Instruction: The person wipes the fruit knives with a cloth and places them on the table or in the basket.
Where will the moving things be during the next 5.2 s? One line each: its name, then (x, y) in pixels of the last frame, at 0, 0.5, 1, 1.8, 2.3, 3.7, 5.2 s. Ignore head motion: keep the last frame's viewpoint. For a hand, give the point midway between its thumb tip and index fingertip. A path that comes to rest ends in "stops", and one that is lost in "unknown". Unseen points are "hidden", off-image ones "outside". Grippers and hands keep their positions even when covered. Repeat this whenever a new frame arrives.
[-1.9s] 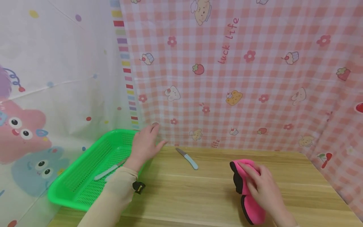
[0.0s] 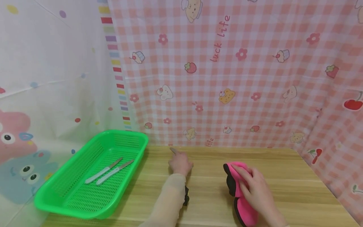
fruit knife with light blue handle: (179, 157) (178, 157) (182, 160) (184, 161) (186, 157) (200, 162) (203, 167)
pink cloth with black trim: (241, 193) (242, 192) (242, 193) (242, 193) (242, 193) (221, 184) (224, 170)
left hand: (187, 158) (181, 159) (181, 159) (180, 161) (184, 157) (196, 166) (198, 171)
right hand: (233, 171) (234, 171) (234, 171) (234, 171) (234, 170) (214, 163) (219, 150)

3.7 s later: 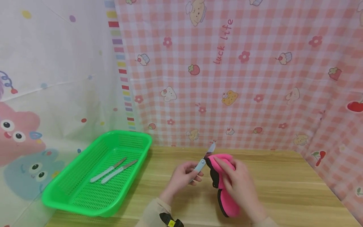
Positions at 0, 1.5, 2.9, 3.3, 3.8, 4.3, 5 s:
pink cloth with black trim: (224, 184) (227, 170) (218, 182) (217, 183) (217, 181) (220, 176) (227, 170)
right hand: (217, 164) (221, 150) (210, 163) (208, 164) (208, 162) (212, 157) (221, 150)

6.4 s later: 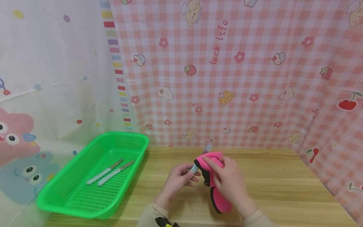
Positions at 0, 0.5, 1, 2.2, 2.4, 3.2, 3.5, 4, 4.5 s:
fruit knife with light blue handle: (199, 162) (201, 163) (203, 163) (195, 161) (193, 159) (193, 158) (191, 155) (190, 152) (200, 157)
pink cloth with black trim: (216, 182) (216, 181) (219, 175) (235, 178) (235, 178) (236, 180) (236, 180) (238, 178) (226, 184)
left hand: (195, 166) (196, 167) (197, 169) (192, 164) (190, 162) (188, 159) (186, 157) (182, 151) (192, 154)
right hand: (207, 162) (207, 162) (212, 155) (232, 157) (232, 158) (233, 158) (234, 158) (235, 156) (221, 161)

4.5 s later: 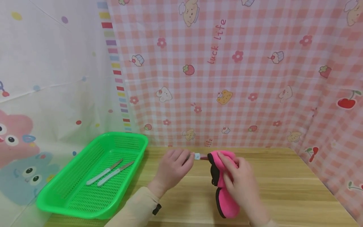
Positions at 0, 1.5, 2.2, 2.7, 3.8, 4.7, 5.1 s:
fruit knife with light blue handle: (199, 156) (189, 154) (191, 152) (194, 155) (192, 155) (193, 154) (195, 155)
pink cloth with black trim: (225, 183) (235, 180) (216, 182) (212, 182) (228, 178) (222, 183) (212, 184)
left hand: (191, 154) (181, 152) (182, 151) (186, 152) (183, 153) (184, 153) (190, 153)
right hand: (219, 160) (231, 157) (209, 159) (204, 158) (222, 156) (217, 158) (206, 159)

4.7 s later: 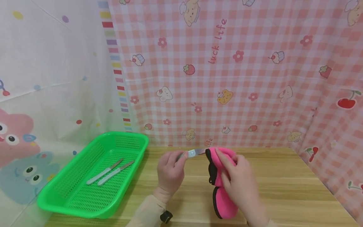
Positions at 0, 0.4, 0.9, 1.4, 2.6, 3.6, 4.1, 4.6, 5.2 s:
fruit knife with light blue handle: (193, 153) (196, 155) (197, 155) (189, 153) (125, 132) hidden hidden (100, 167) (100, 167)
pink cloth with black trim: (223, 182) (213, 184) (220, 180) (232, 180) (251, 186) (250, 190) (248, 189) (246, 188) hidden
left hand: (184, 152) (190, 153) (188, 153) (179, 152) (129, 131) unknown
right hand: (218, 157) (207, 159) (215, 157) (228, 157) (245, 164) (243, 167) (241, 167) (238, 165) unknown

